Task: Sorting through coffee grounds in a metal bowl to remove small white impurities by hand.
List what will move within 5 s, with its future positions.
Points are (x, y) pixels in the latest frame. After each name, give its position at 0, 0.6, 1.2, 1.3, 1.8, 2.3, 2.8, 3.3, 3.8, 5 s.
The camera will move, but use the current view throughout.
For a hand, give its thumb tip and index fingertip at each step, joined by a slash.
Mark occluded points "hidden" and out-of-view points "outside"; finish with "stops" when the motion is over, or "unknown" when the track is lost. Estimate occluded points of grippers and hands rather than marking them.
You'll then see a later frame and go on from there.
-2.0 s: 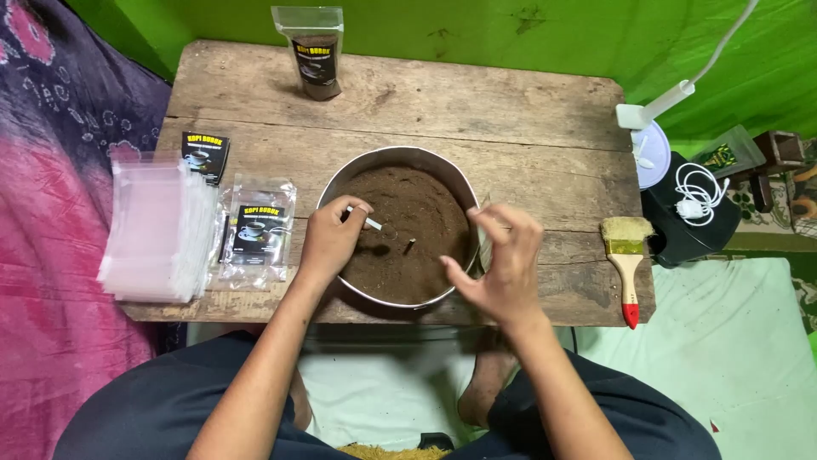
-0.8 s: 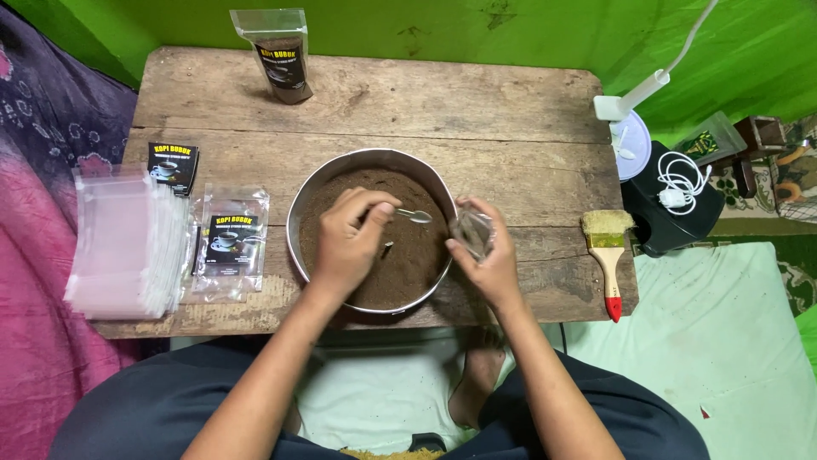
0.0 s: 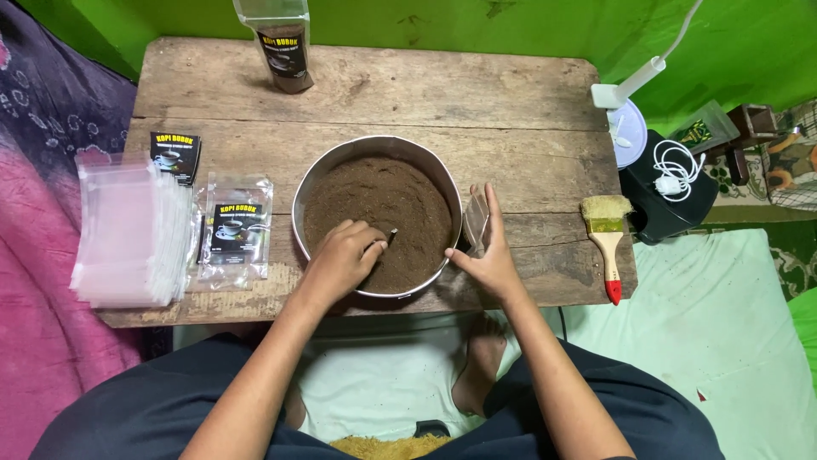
small metal spoon: (391, 236) (391, 236) (403, 219) (406, 207) (400, 213) (395, 226) (396, 222) (398, 218) hidden hidden
left hand: (379, 249)/(383, 244) (374, 246)/(376, 243) (358, 203)/(360, 200) (360, 197)/(363, 192) (371, 230)/(370, 235) (360, 232)/(355, 234) (345, 216)/(338, 215) (369, 236)/(362, 244) (361, 223)/(355, 228) (364, 228)/(358, 235)
right hand: (441, 253)/(486, 187) (458, 231)/(464, 205) (405, 224)/(407, 220) (408, 212)/(410, 207) (405, 224)/(406, 217) (397, 232)/(403, 225) (395, 227)/(399, 220) (407, 228)/(407, 221) (410, 231)/(410, 223) (408, 238)/(414, 234)

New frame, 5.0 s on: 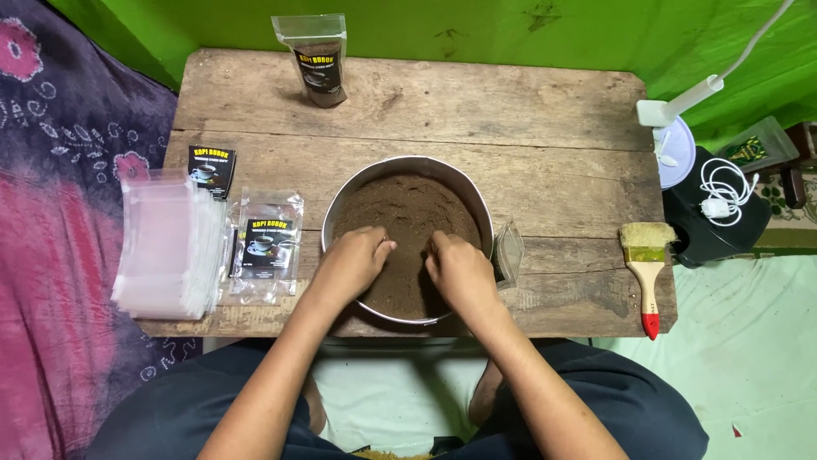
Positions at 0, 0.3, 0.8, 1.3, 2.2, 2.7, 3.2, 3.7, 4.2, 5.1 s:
small metal spoon: hidden (429, 245) (426, 240) (428, 239) (426, 239) (429, 256) (425, 224) (416, 236) (418, 226) (423, 210)
left hand: (389, 248)/(382, 255) (407, 259)/(406, 264) (403, 255)/(401, 257) (384, 242)/(381, 248) (405, 259)/(405, 262) (388, 265)/(388, 270) (384, 238)/(386, 238) (395, 239)/(397, 241) (386, 264)/(379, 267) (402, 217)/(406, 210)
right hand: (433, 259)/(439, 254) (430, 256)/(436, 255) (426, 249)/(429, 248) (433, 245)/(436, 244) (426, 244)/(427, 240) (434, 265)/(438, 258) (433, 236)/(429, 226) (421, 242)/(419, 241) (438, 269)/(440, 265) (428, 227)/(423, 210)

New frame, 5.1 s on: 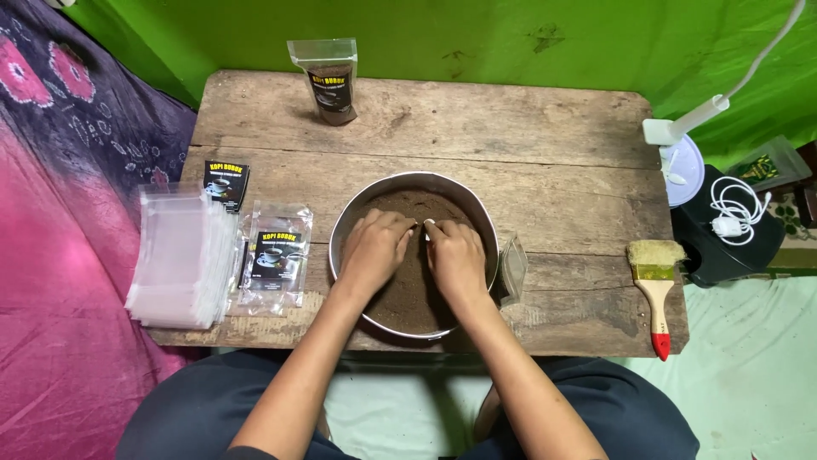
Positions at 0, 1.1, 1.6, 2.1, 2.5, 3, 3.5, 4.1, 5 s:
small metal spoon: (428, 226) (434, 279) (430, 269) (426, 259) (428, 276) (425, 293) (425, 263) (419, 264) (416, 282)
left hand: (407, 234)/(411, 227) (396, 298)/(390, 300) (395, 252)/(394, 251) (405, 264)/(406, 262) (400, 286)/(407, 281) (408, 308)/(399, 313) (395, 264)/(391, 274) (397, 262)/(400, 262) (409, 280)/(400, 288)
right hand: (433, 243)/(428, 227) (440, 287)/(441, 281) (432, 260)/(427, 248) (432, 264)/(430, 256) (433, 282)/(428, 272) (427, 300)/(427, 293) (431, 271)/(430, 267) (426, 271)/(425, 269) (420, 287)/(415, 277)

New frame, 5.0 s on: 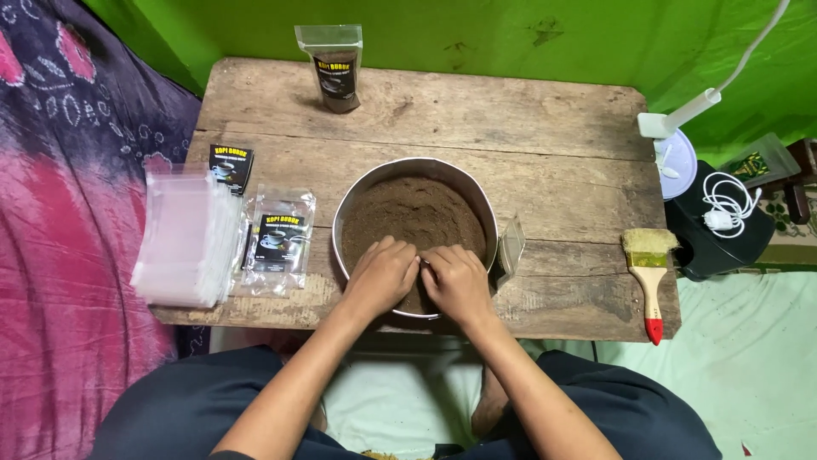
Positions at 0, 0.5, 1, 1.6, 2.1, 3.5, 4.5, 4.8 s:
small metal spoon: (423, 263) (428, 209) (427, 244) (440, 279) (434, 280) (429, 237) (422, 225) (420, 221)
left hand: (416, 260)/(407, 269) (413, 203)/(414, 197) (401, 242)/(408, 242) (399, 271)/(400, 271) (395, 280)/(396, 282) (398, 233)/(406, 233) (396, 262)/(399, 264) (388, 219)/(392, 218)
right hand: (426, 268)/(422, 258) (435, 230)/(425, 213) (432, 249)/(427, 240) (446, 286)/(439, 276) (440, 285)/(432, 276) (434, 243)/(432, 233) (428, 270)/(422, 258) (428, 239)/(423, 223)

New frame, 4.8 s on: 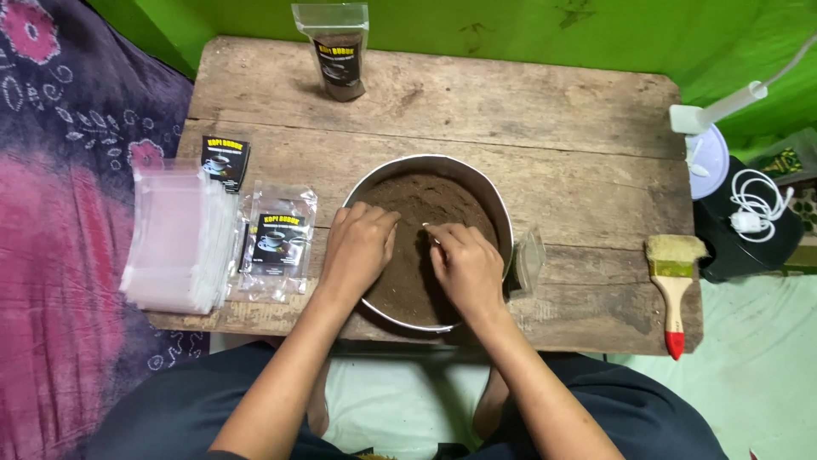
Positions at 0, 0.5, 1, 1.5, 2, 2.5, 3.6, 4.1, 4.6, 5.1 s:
small white-handled spoon: hidden hidden hidden hidden hidden hidden hidden (399, 276) (404, 265) (410, 255)
small metal spoon: (428, 230) (426, 236) (442, 284) (439, 283) (428, 248) (445, 277) (437, 252) (437, 266) (440, 244) (435, 253)
left hand: (392, 226)/(397, 225) (409, 238)/(411, 242) (404, 287)/(410, 282) (406, 288)/(412, 284) (404, 246)/(413, 241) (397, 295)/(404, 291) (392, 253)/(397, 252) (393, 270)/(394, 276) (406, 249)/(411, 256) (399, 258)/(410, 252)
right hand: (435, 250)/(431, 232) (430, 244)/(432, 238) (446, 290)/(443, 282) (441, 290)/(437, 278) (433, 255)/(428, 244) (445, 288)/(449, 284) (436, 261)/(441, 258) (439, 275)/(443, 278) (439, 254)/(442, 248) (440, 263)/(440, 261)

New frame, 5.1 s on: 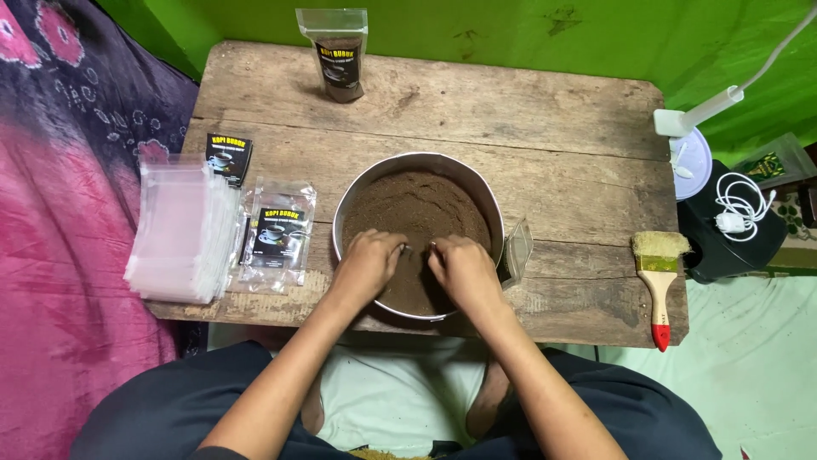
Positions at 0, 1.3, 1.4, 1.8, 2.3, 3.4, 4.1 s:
small white-handled spoon: (407, 248) (397, 243) (393, 241) (380, 220) (440, 213) (421, 244) hidden
left hand: (396, 250)/(407, 245) (386, 238)/(400, 237) (381, 236)/(395, 235) (367, 214)/(378, 212) (429, 205)/(439, 204) (404, 238)/(415, 237) (408, 282)/(411, 273)
right hand: (436, 255)/(435, 255) (444, 263)/(435, 253) (444, 265)/(437, 256) (429, 280)/(422, 241) (471, 279)/(527, 198) (485, 266)/(535, 207) (486, 263)/(529, 209)

